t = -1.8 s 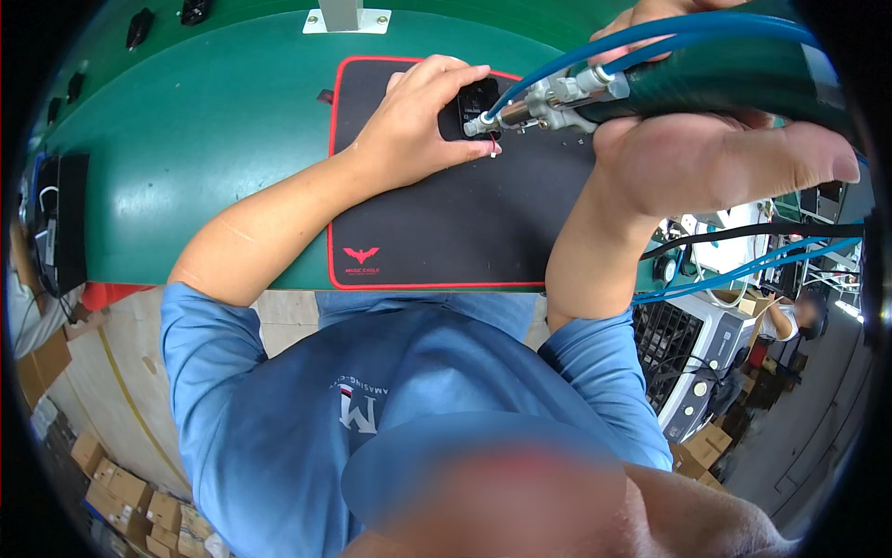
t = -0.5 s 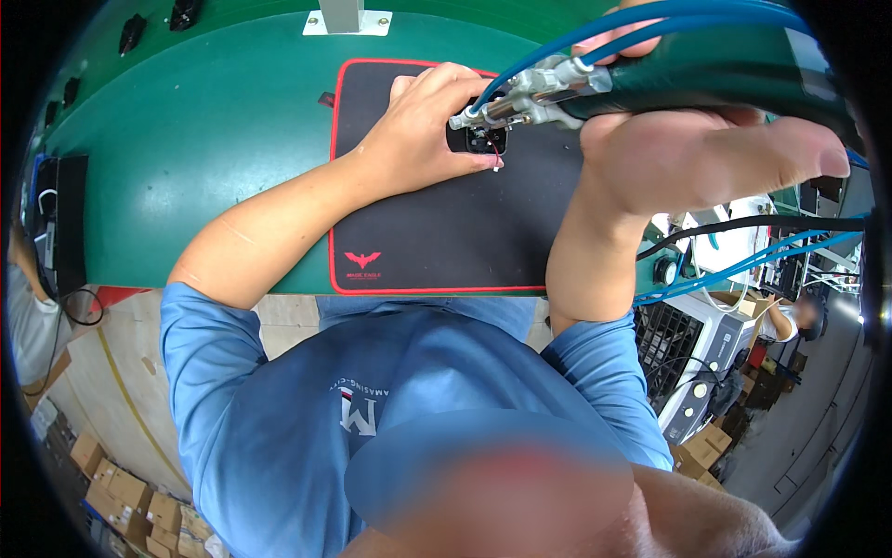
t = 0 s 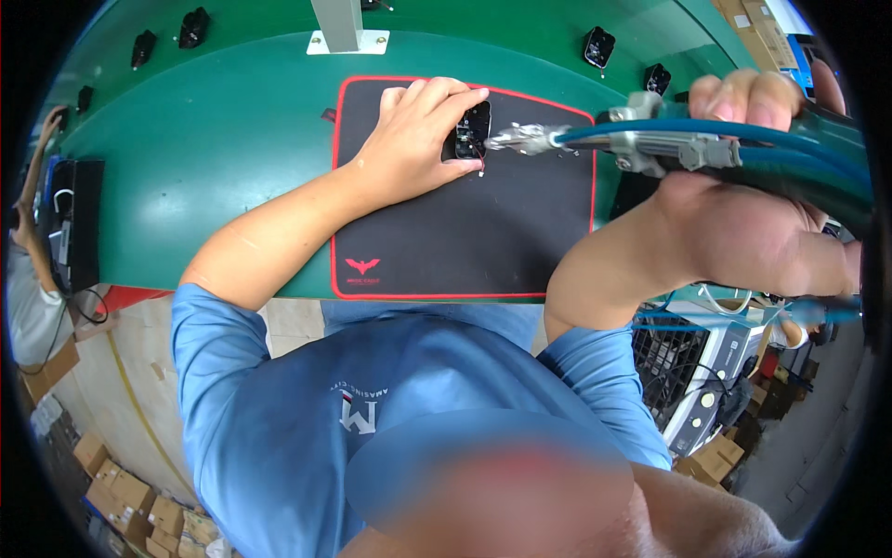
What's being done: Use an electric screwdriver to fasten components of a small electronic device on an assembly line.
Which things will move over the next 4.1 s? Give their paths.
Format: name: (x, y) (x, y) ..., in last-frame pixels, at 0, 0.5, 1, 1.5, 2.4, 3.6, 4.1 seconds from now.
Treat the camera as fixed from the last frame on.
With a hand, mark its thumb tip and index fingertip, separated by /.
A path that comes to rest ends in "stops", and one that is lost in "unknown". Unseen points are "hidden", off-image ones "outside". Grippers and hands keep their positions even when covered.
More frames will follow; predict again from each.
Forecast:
green electric screwdriver with blue hoses: (739, 151) (725, 108) (785, 33) (684, 86) (644, 60) (696, 97) (628, 61)
small black device housing: (471, 130) outside outside (598, 11) stops
small black device housing: (598, 46) (594, 44) (592, 43) (500, 124) (464, 118) (472, 119) (469, 131)
left hand: (470, 169)/(487, 95) (427, 15)/outside (561, 63)/(581, 19) (470, 147)/(474, 75) (484, 163)/(482, 93) (478, 167)/(487, 89) (479, 178)/(484, 97)

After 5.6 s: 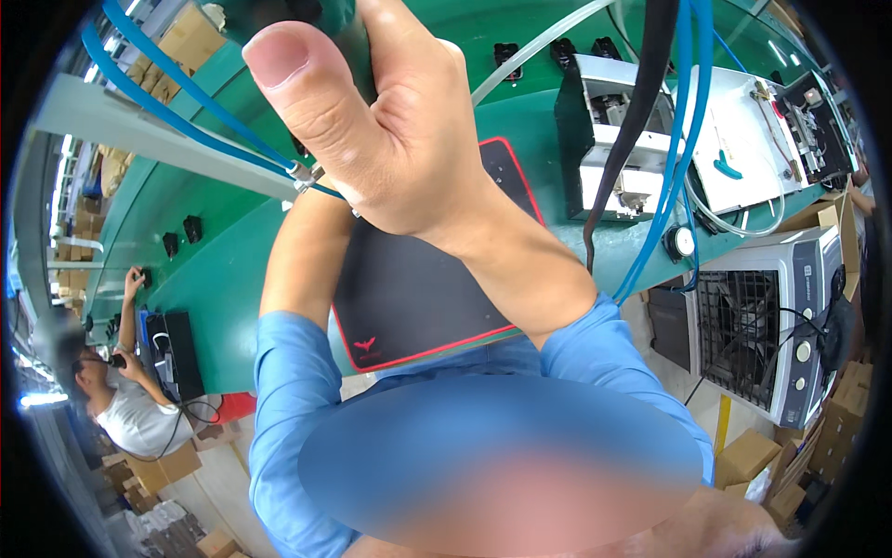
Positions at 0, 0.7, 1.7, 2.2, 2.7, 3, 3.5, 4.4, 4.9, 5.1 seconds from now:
green electric screwdriver with blue hoses: (328, 42) (392, 94) (336, 135) (378, 108) (368, 112) (374, 106) (436, 55) (343, 124) (365, 132) (354, 148)
small black device housing: (507, 61) hidden (358, 225) (360, 226) (365, 222) (373, 220) (383, 217) (396, 229) stops
left hand: (414, 153)/(389, 105) (444, 152)/(428, 98) (438, 230)/(404, 172) (433, 226)/(401, 172) (434, 226)/(401, 172) (436, 229)/(404, 171) (435, 230)/(404, 170) (438, 253)/(416, 179) (429, 213)/(421, 186) (421, 212)/(416, 192)
right hand: (220, 113)/(302, 44) outside/(378, 15) (293, 42)/(269, 60) outside/(306, 31) outside/(305, 44) outside/(319, 38) outside (311, 17)/(261, 37) outside/(296, 26) outside/(290, 27)

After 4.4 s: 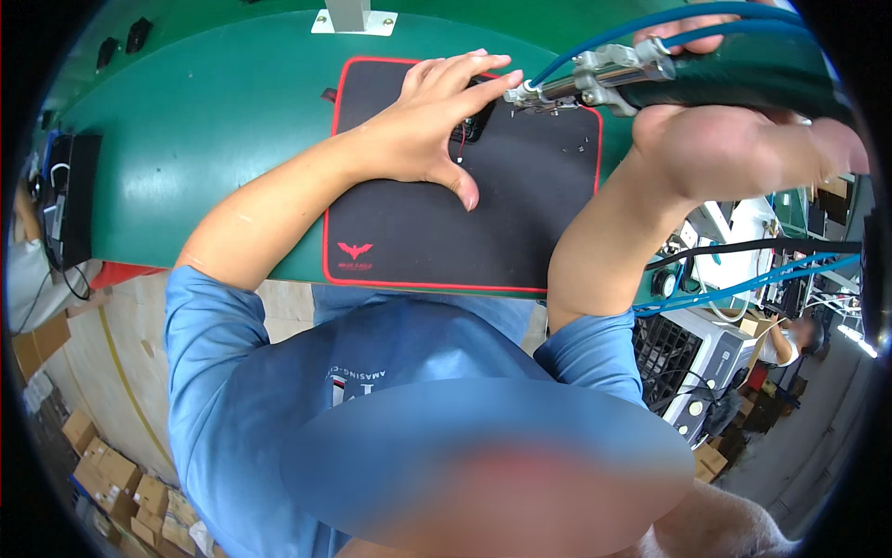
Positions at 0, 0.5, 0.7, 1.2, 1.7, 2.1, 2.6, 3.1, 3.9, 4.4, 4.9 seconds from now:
green electric screwdriver with blue hoses: (711, 77) (724, 112) (742, 137) (772, 160) (777, 169) (768, 157) (777, 171) (789, 189) (720, 98) (751, 117) (688, 77)
left hand: (472, 173)/(516, 92) (507, 132)/(512, 100) (507, 129)/(507, 104) (513, 128)/(520, 101) (554, 131)/(559, 113) (544, 126)/(547, 112) (535, 122)/(540, 105) (562, 146)/(581, 133) (450, 150)/(493, 79) (471, 150)/(497, 78) (477, 150)/(490, 72)

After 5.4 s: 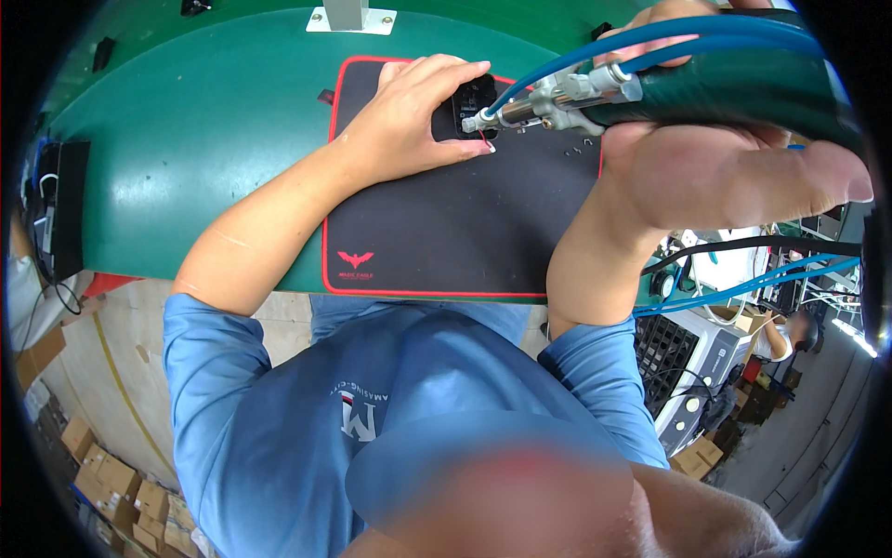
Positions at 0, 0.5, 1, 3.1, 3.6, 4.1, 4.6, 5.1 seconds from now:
green electric screwdriver with blue hoses: (697, 84) (739, 120) (675, 77) (682, 65) (784, 146) (785, 156) (756, 121) (745, 113)
small black device housing: (475, 107) (479, 119) (483, 127) (474, 119) (457, 3) outside outside hidden
small black device housing: (602, 32) (602, 32) (602, 32) (602, 32) (602, 32) (602, 32) (604, 81) (504, 123)
left hand: (476, 150)/(488, 69) (473, 156)/(494, 86) (477, 159)/(499, 83) (472, 151)/(491, 79) (454, 33)/outside (518, 32)/outside (515, 93)/(519, 13) (482, 152)/(495, 71)
right hand: (837, 264)/(719, 43) (818, 297)/(733, 73) (860, 253)/(741, 15) (828, 229)/outside unknown

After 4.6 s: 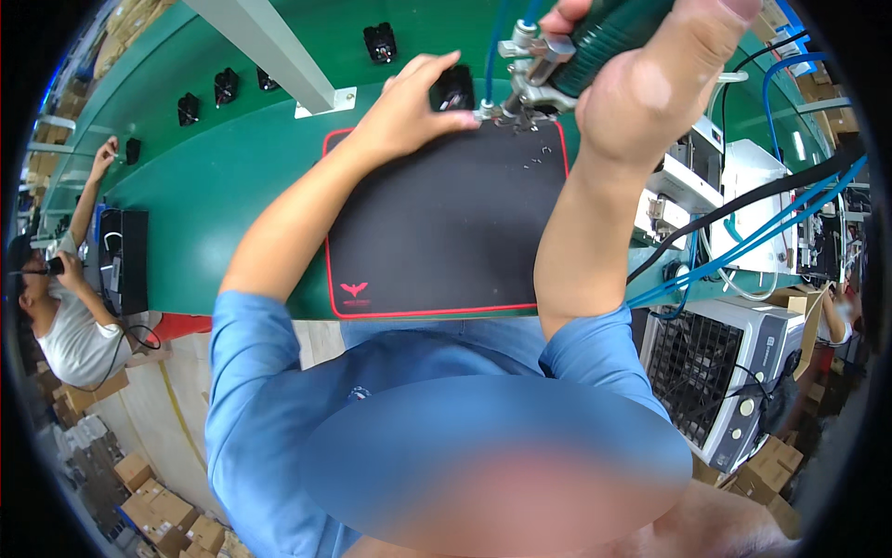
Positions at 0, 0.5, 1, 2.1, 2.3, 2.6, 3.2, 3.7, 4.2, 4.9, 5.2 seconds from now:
green electric screwdriver with blue hoses: (606, 35) (613, 39) hidden hidden (609, 48) (560, 50) (550, 35) (501, 41) (430, 58) (604, 47) (542, 38)
small black device housing: (452, 91) (422, 155) hidden (384, 150) (400, 154) (390, 154) (381, 160) (367, 161) (350, 160) (389, 127) (379, 38)
left hand: (474, 126)/(456, 54) (456, 187)/(441, 113) unknown

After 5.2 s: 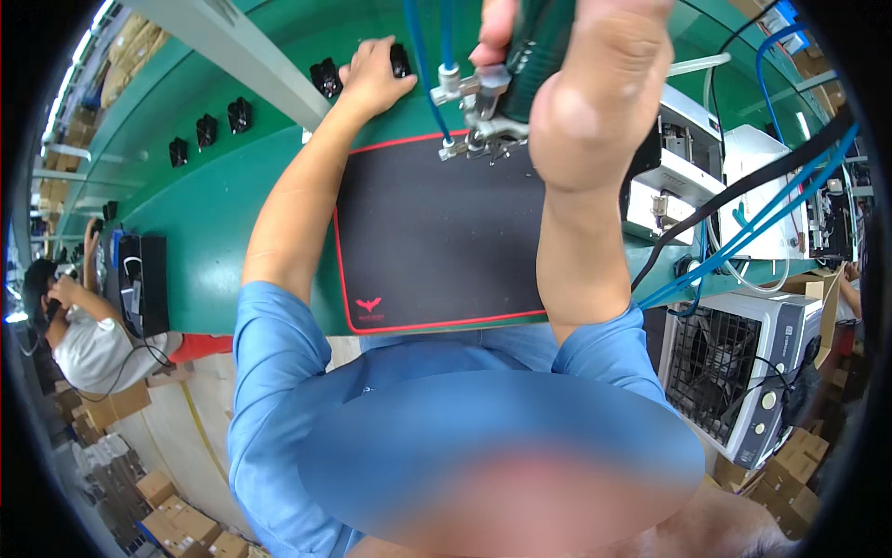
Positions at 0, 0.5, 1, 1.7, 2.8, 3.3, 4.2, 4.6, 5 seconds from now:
green electric screwdriver with blue hoses: (530, 59) (614, 53) (510, 70) (476, 68) (609, 67) (508, 68) (491, 64) (486, 65) (474, 67)
small black device housing: (494, 67) (509, 61) (452, 166) (430, 158) (433, 160) (433, 166) (431, 163) stops
left hand: (414, 80)/(400, 36) (520, 89)/(504, 40) (475, 195)/(464, 124) (478, 192)/(461, 124) (478, 196)/(466, 132) (480, 202)/(470, 134) (482, 202)/(467, 131) stops

